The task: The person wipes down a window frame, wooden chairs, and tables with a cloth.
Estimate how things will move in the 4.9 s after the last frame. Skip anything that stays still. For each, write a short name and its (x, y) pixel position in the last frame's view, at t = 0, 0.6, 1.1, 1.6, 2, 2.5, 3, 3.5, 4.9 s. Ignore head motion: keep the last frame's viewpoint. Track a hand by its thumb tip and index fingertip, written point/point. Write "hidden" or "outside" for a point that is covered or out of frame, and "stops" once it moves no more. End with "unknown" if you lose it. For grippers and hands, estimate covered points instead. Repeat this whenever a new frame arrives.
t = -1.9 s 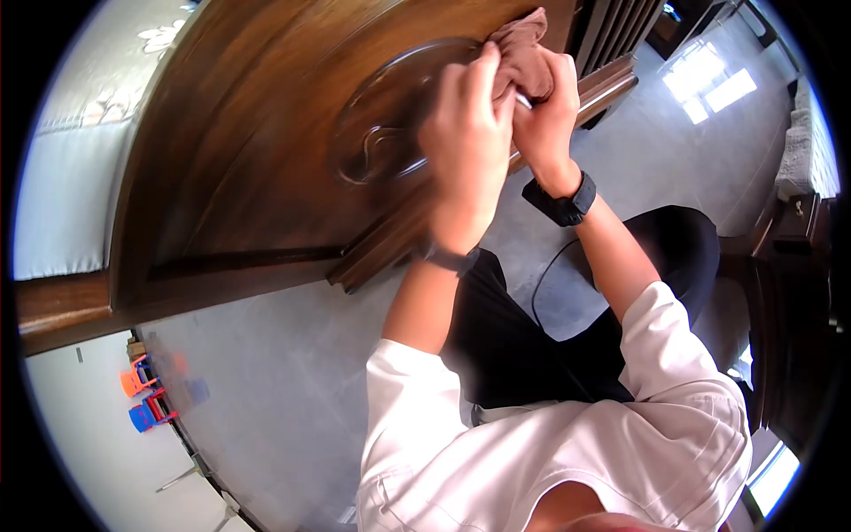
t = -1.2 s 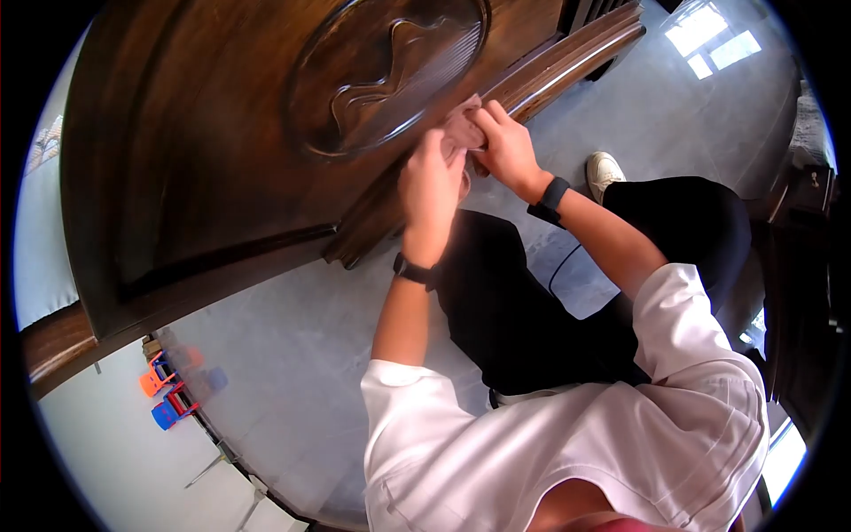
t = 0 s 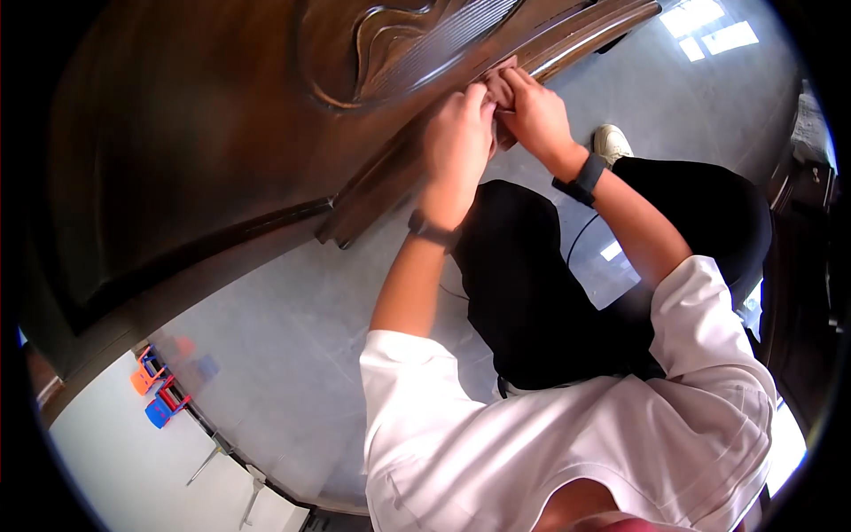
brown cleaning cloth: (500, 90) (450, 129) (482, 168) (756, 229) (818, 310) (816, 322) (814, 360) hidden hidden
left hand: (491, 105)/(482, 92) (451, 146)/(438, 135) (487, 185)/(474, 176) (746, 233)/(752, 218) (815, 300)/(823, 303) (816, 318)/(821, 320) (814, 356)/(819, 359) unknown
right hand: (497, 106)/(500, 81) (471, 139)/(459, 111) (504, 187)/(501, 163) (749, 251)/(756, 241) (809, 314)/(819, 325) (810, 321)/(817, 329) (811, 354)/(817, 366) unknown

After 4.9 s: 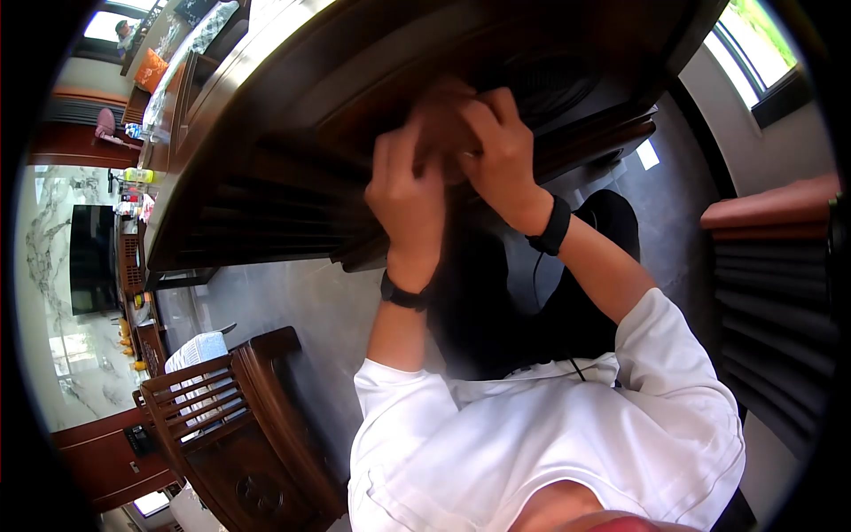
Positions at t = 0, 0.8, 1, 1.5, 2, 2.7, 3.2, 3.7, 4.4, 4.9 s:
brown cleaning cloth: (443, 122) (378, 187) (404, 200) (450, 209) (481, 191) (617, 128) (661, 99) (647, 75) (639, 72) (556, 59)
left hand: (426, 144)/(417, 111) (385, 193)/(369, 187) (412, 211)/(404, 206) (444, 216)/(436, 205) (472, 200)/(465, 190) (610, 131)/(601, 123) (660, 115)/(653, 89) (641, 91)/(636, 62) (627, 88)/(625, 57) (549, 85)/(533, 39)
right hand: (456, 133)/(445, 99) (399, 191)/(382, 181) (422, 203)/(403, 192) (454, 214)/(440, 190) (485, 202)/(479, 176) (621, 135)/(622, 118) (658, 115)/(667, 84) (638, 89)/(653, 69) (623, 84)/(641, 61) (555, 76)/(566, 33)

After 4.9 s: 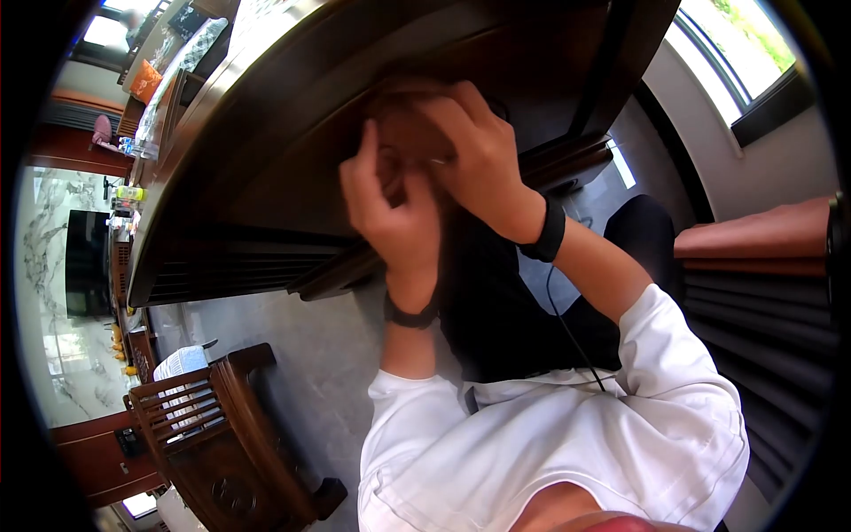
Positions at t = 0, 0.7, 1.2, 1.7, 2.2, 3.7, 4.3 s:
brown cleaning cloth: (407, 130) (548, 79) (605, 97) (607, 99) (566, 127) (445, 164) (540, 82)
left hand: (406, 157)/(372, 119) (525, 103)/(521, 60) (601, 117)/(593, 90) (602, 114)/(598, 89) (554, 144)/(548, 117) (432, 181)/(420, 157) (511, 101)/(509, 62)
right hand: (418, 144)/(408, 102) (536, 98)/(556, 55) (599, 117)/(607, 88) (595, 110)/(610, 89) (551, 138)/(568, 118) (448, 179)/(446, 130) (527, 99)/(542, 58)

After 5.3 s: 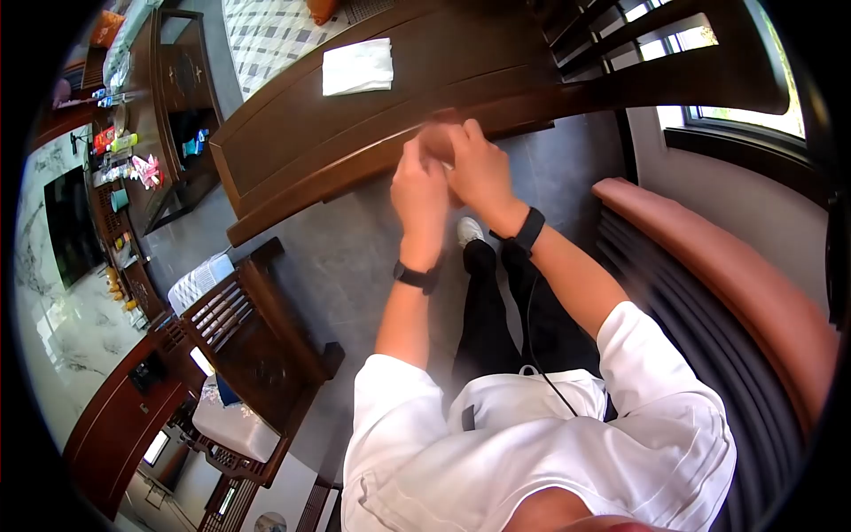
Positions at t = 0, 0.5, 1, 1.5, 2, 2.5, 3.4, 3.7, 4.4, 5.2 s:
brown cleaning cloth: (439, 140) (554, 105) (429, 138) (288, 201) (250, 237) (286, 332) (249, 487) (257, 496) (244, 484) (253, 485)
left hand: (427, 153)/(424, 141) (543, 117)/(540, 103) (421, 157)/(415, 142) (290, 217)/(285, 211) (260, 247)/(257, 245) (294, 339)/(289, 334) (254, 489)/(253, 489) (260, 497)/(258, 499) (246, 486)/(245, 484) (257, 487)/(254, 484)
right hand: (447, 157)/(446, 133) (553, 125)/(561, 99) (438, 155)/(438, 127) (301, 212)/(291, 199) (256, 243)/(248, 234) (293, 336)/(278, 327) (250, 486)/(243, 487) (259, 493)/(252, 495) (245, 485)/(239, 483) (256, 490)/(250, 485)

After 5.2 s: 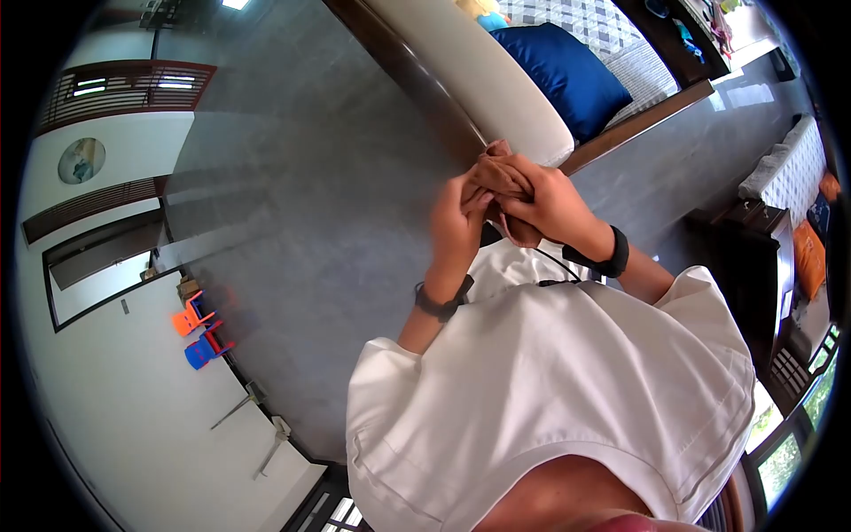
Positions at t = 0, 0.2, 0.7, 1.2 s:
brown cleaning cloth: (501, 180) (480, 151) (480, 166) (503, 208)
left hand: (486, 191)/(477, 170) (466, 161)/(460, 142) (465, 175)/(467, 145) (483, 209)/(496, 184)
right hand: (505, 202)/(498, 168) (482, 172)/(476, 138) (474, 187)/(487, 151) (493, 226)/(513, 195)

